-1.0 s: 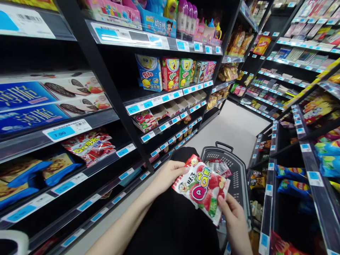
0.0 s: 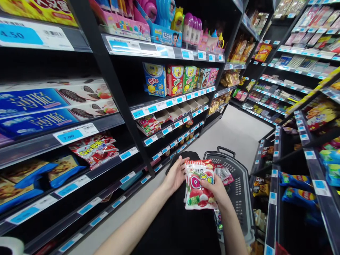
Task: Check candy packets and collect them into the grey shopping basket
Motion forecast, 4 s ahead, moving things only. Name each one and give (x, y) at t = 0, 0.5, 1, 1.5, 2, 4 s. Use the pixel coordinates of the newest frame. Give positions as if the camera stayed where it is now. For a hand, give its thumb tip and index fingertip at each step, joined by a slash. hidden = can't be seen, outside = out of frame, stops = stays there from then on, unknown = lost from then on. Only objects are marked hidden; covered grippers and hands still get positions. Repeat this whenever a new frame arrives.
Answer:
red and white QQ gummy packet: (200, 187) (219, 191) (242, 204) (233, 198) (214, 197) (214, 196)
red and white QQ gummy packet: (191, 170) (202, 178) (182, 174) (205, 189) (209, 191) (213, 191)
left hand: (188, 160)/(194, 161) (207, 177)/(207, 174) (199, 177)/(195, 181) (200, 172)/(202, 175) (210, 183)/(203, 179) (210, 179)/(205, 179)
right hand: (200, 180)/(200, 173) (219, 184)/(220, 180) (248, 196)/(243, 191) (235, 191)/(233, 187) unknown

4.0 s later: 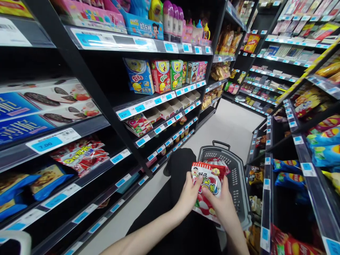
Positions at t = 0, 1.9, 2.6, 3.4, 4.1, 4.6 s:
red and white QQ gummy packet: (138, 124) (169, 147) (201, 195) (202, 198) (200, 199) (199, 198)
left hand: (203, 174)/(198, 174) (165, 145)/(163, 148) (184, 198)/(194, 186) (196, 204)/(197, 187) (192, 201)/(194, 191) (192, 205)/(194, 188)
right hand: (205, 185)/(214, 172) (213, 189)/(211, 188) (218, 206)/(220, 184) (220, 207)/(221, 203) (220, 202)/(218, 204) (221, 194)/(220, 203)

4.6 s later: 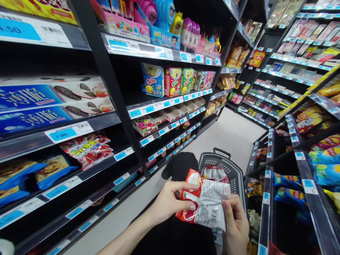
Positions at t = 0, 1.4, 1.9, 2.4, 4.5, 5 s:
red and white QQ gummy packet: (205, 200) (197, 203) (204, 196) (200, 197) hidden hidden
left hand: (196, 208)/(197, 192) (192, 190)/(193, 191) (191, 189)/(194, 186) (187, 178)/(184, 187) unknown
right hand: (224, 201)/(222, 210) (219, 201)/(223, 200) (220, 207)/(221, 199) (220, 204)/(215, 205) unknown

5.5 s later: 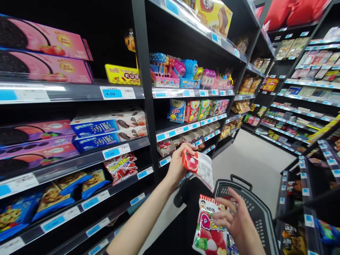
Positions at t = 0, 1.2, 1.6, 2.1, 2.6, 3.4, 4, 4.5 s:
red and white QQ gummy packet: (211, 228) (211, 228) (211, 228) (211, 228) (211, 228) (211, 228) (213, 229) (208, 194)
red and white QQ gummy packet: (199, 168) (233, 199) (237, 201) (243, 201) (228, 198) (221, 204) (277, 200) (249, 193)
left hand: (196, 154)/(193, 158) (220, 199)/(221, 188) (225, 190)/(222, 195) (223, 219)/(234, 186) (222, 173)/(222, 177) (225, 178)/(222, 184) (209, 230)/(204, 208) (205, 188)/(203, 182)
right hand: (240, 203)/(229, 192) (253, 214)/(249, 218) (259, 212)/(260, 214) (266, 203)/(259, 197) unknown

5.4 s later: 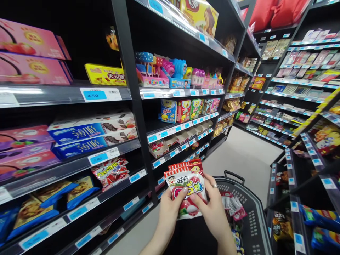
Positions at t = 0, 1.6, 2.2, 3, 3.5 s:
red and white QQ gummy packet: (183, 181) (172, 209) (187, 204) (164, 197) (166, 207)
red and white QQ gummy packet: (187, 191) hidden (197, 183) (248, 204) (243, 207)
left hand: (188, 186)/(186, 184) (180, 192)/(178, 195) (182, 183)/(182, 180) (174, 184)/(176, 185) (177, 185)/(177, 189)

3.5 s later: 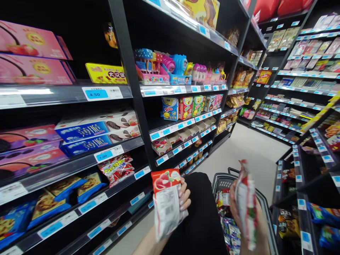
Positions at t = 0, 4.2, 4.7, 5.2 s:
red and white QQ gummy packet: (161, 146) (212, 182) (225, 186) (227, 185)
left hand: (179, 182)/(179, 185) (215, 165)/(211, 170) (213, 186)/(221, 166) (217, 197)/(225, 171)
right hand: (239, 184)/(232, 182) (238, 173)/(222, 167) (246, 191)/(253, 173) (249, 205)/(251, 193)

